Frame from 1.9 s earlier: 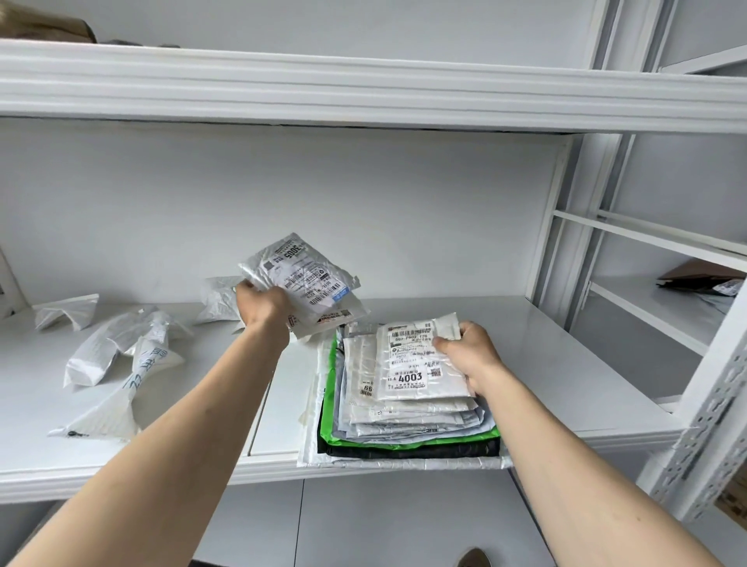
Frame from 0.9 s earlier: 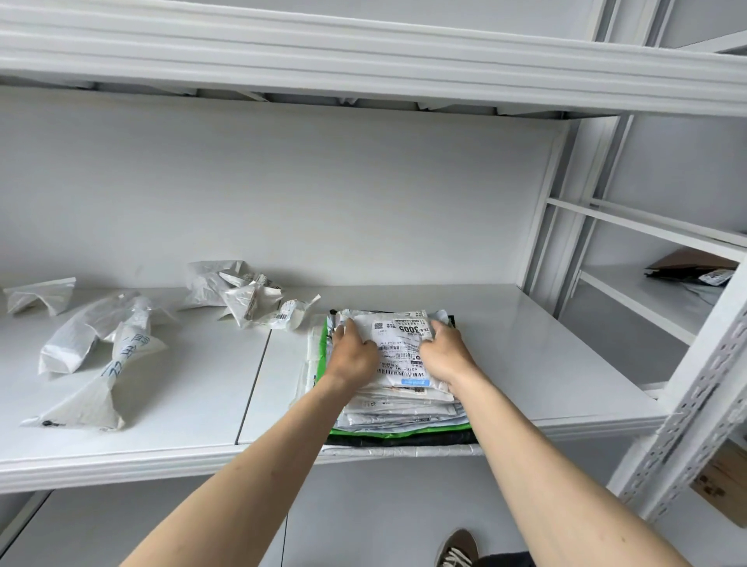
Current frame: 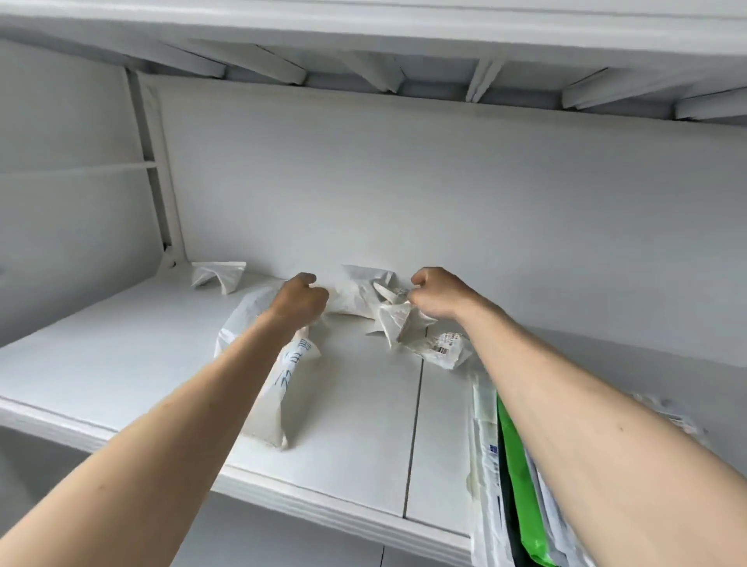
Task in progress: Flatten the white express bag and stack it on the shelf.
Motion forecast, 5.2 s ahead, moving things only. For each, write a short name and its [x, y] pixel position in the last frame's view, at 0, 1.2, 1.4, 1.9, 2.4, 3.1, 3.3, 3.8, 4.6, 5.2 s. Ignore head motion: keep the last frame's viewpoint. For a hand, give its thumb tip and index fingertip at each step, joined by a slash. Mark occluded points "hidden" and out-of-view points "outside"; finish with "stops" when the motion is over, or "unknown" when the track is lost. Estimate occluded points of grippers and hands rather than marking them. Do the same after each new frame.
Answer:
white express bag with yellow mark: [356, 291] [357, 290] [360, 250] [487, 267] [650, 342] [690, 471] [665, 475] [633, 496] [616, 501] [671, 426]
small white express bag (3548): [218, 275] [228, 270] [257, 248] [379, 358] stops
left hand: [325, 295]/[318, 279] [239, 285]/[242, 287] [260, 258]/[265, 259] [445, 243]/[448, 255] [645, 328]/[630, 341] [670, 412]/[637, 414] [639, 409]/[626, 414] [603, 428]/[597, 435] [594, 448]/[581, 414] [623, 385]/[599, 367]
right hand: [417, 297]/[413, 292] [362, 307]/[351, 272] [361, 273]/[370, 243] [519, 263]/[505, 256] [710, 358]/[696, 343] [719, 370]/[719, 358] [654, 393]/[634, 385] [620, 454]/[610, 410] [606, 467]/[595, 421] [720, 421]/[726, 423]

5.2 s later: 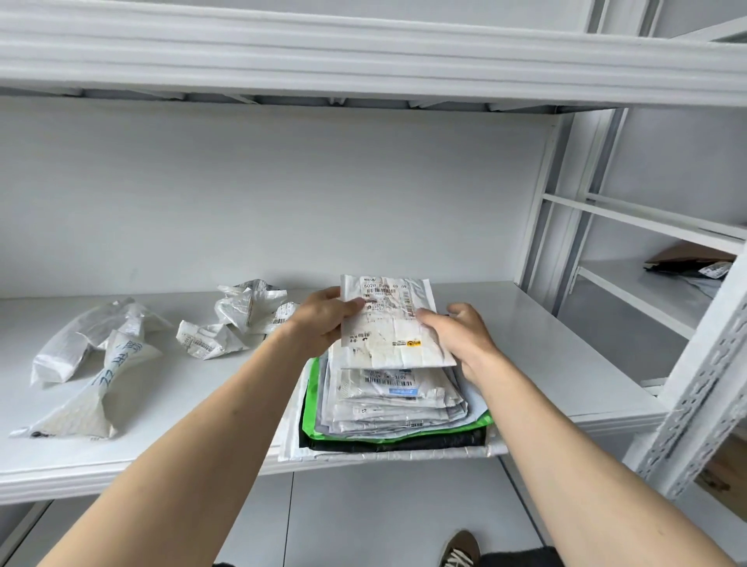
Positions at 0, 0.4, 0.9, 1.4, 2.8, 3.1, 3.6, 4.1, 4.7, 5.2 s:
white express bag with blue patch (3005): [394, 381] [394, 381] [392, 353] [382, 339] [371, 313] [375, 327] [380, 342] [383, 348] [382, 341] [382, 341]
white express bag with yellow mark: [390, 321] [442, 301] [458, 300] [458, 300] [420, 345] [395, 372] [396, 382] hidden hidden hidden
left hand: [361, 304]/[356, 297] [394, 348]/[380, 352] [394, 387]/[394, 363] [371, 337]/[348, 357] [354, 314]/[345, 322] [369, 346]/[361, 346] [386, 357]/[373, 328] [370, 329]/[362, 310] [238, 328]/[238, 312] [212, 337]/[214, 324]
right hand: [414, 310]/[431, 312] [472, 315]/[479, 309] [485, 326]/[472, 313] [480, 321]/[471, 313] [446, 324]/[443, 319] [414, 348]/[407, 348] [419, 330]/[417, 336] [404, 318]/[416, 310] [276, 307]/[271, 305] [279, 318]/[280, 315]

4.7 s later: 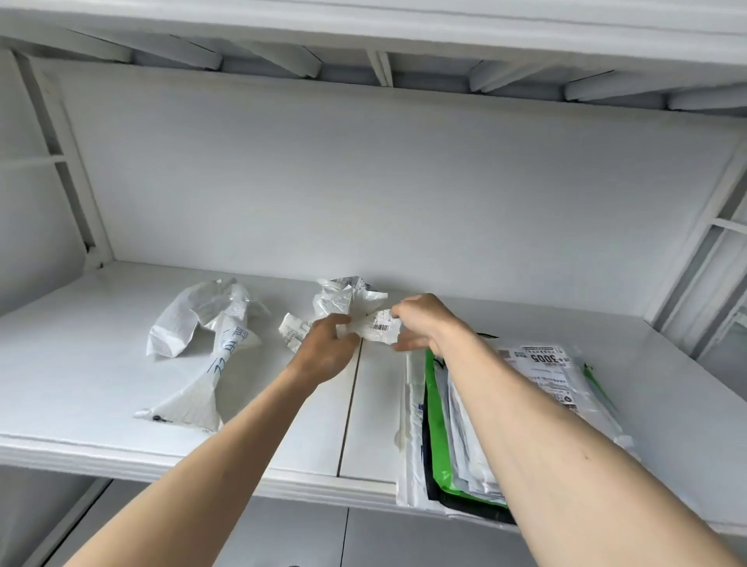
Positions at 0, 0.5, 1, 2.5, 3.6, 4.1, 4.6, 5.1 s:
white express bag with red logo: [378, 326] [378, 318] [416, 281] [562, 308] [523, 392] [507, 410] [558, 399] [574, 404]
left hand: [353, 335]/[350, 315] [321, 338]/[321, 323] [373, 266]/[367, 263] [532, 300]/[502, 271] [470, 338]/[479, 343] [448, 350]/[454, 352] [474, 360]/[477, 360] [511, 385]/[481, 358]
right hand: [396, 318]/[389, 314] [389, 327]/[386, 322] [430, 262]/[440, 246] [576, 306]/[604, 278] [497, 368]/[489, 339] [486, 390]/[482, 361] [547, 361]/[583, 339] [564, 392]/[583, 386]

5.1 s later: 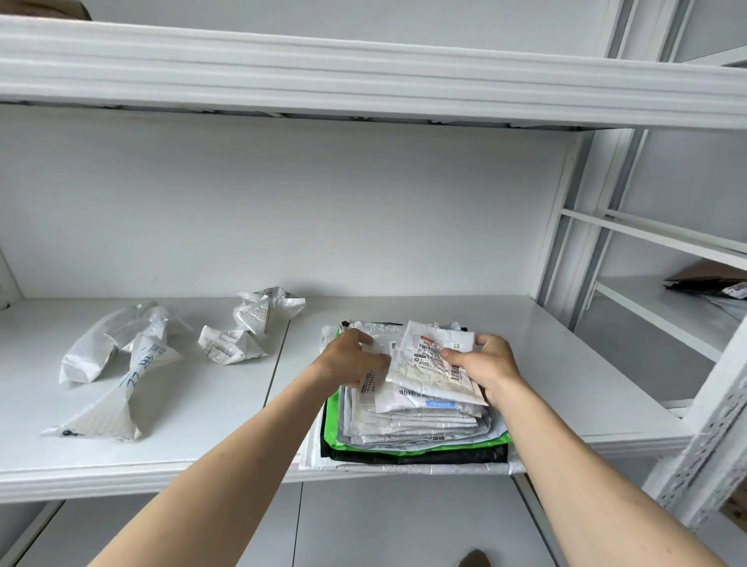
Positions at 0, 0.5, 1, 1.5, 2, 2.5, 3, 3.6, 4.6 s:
white express bag with red logo: [434, 362] [421, 359] [418, 359] [413, 364] stops
white express bag with orange mark (3010): [279, 303] [279, 303] [279, 303] [279, 303] [270, 293] [306, 275] [378, 258] [400, 277] [423, 344]
left hand: [390, 356]/[372, 340] [379, 352]/[363, 338] [368, 354]/[368, 353] [312, 310]/[322, 310] [292, 306]/[294, 299] [304, 278]/[312, 271] [362, 221]/[355, 213] [392, 288]/[381, 219] [380, 371]/[413, 344]
right hand: [436, 357]/[450, 350] [424, 345]/[445, 347] [418, 345]/[444, 325] [384, 290]/[389, 279] [349, 292]/[348, 287] [364, 287]/[363, 279] [393, 218]/[389, 235] [437, 250]/[431, 253] [440, 308]/[423, 303]

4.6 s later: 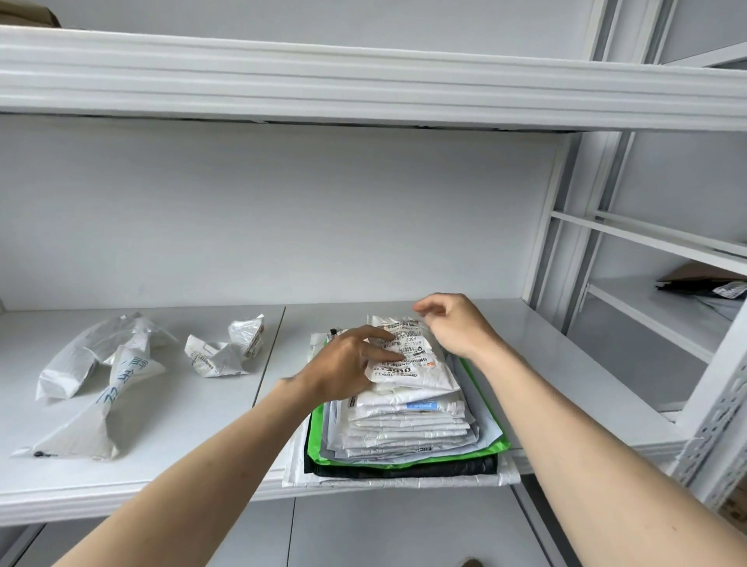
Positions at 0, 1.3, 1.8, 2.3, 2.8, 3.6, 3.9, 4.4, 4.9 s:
white express bag with blue patch (3005): [409, 407] [409, 407] [409, 407] [409, 407] [409, 407] [409, 407] [392, 382] [364, 340] [334, 296]
white express bag with red logo: [397, 393] [397, 393] [397, 393] [380, 372] [386, 373] [409, 375] [398, 382] [386, 356] [316, 291]
white express bag with orange mark (3010): [409, 354] [398, 380] [450, 368] [437, 364] [444, 353] [466, 339] [454, 354] [440, 361] [439, 353]
left hand: [366, 382]/[400, 354] [363, 363]/[361, 342] [379, 360]/[356, 346] [376, 365]/[361, 345] [379, 352]/[371, 335] [398, 372]/[365, 335] [411, 395]/[357, 339] [390, 379]/[384, 367] [324, 302]/[320, 296]
right hand: [427, 316]/[409, 311] [376, 369]/[382, 340] [445, 366]/[472, 340] [434, 362]/[460, 325] [440, 346]/[463, 319] [475, 336]/[484, 326] [464, 344]/[469, 336] [444, 358]/[446, 343] [446, 348]/[456, 313]

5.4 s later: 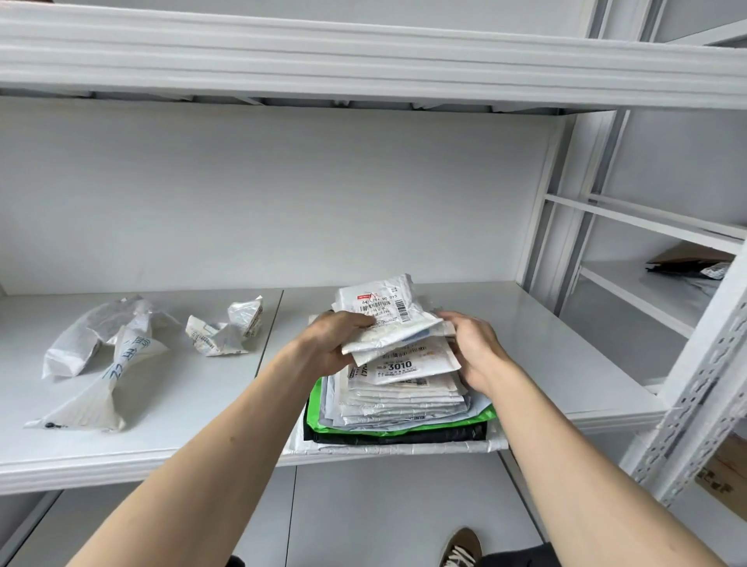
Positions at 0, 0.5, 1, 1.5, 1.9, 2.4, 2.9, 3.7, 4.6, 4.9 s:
white express bag with red logo: [388, 311] [393, 326] [397, 345] [396, 343] [387, 346] stops
white express bag with orange mark (3010): [409, 360] [395, 383] stops
small white express bag (3548): [214, 337] [214, 337] [214, 337] [214, 337] [214, 337] [214, 337] [214, 337] [192, 311] [359, 259] [412, 302]
left hand: [374, 327]/[375, 328] [387, 322]/[343, 300] [391, 341]/[349, 314] [367, 326]/[340, 305] [345, 346]/[351, 348] [324, 317]/[318, 299] [182, 330]/[182, 311] [161, 309]/[148, 309] [326, 268]/[320, 274] [362, 287]/[366, 289]
right hand: [445, 324]/[424, 315] [429, 324]/[419, 330] [417, 354]/[416, 340] [374, 309]/[384, 283] [362, 313]/[375, 321] [325, 278]/[335, 289] [225, 320]/[230, 319] [215, 303]/[216, 306] [396, 246]/[402, 249] [415, 293]/[414, 293]

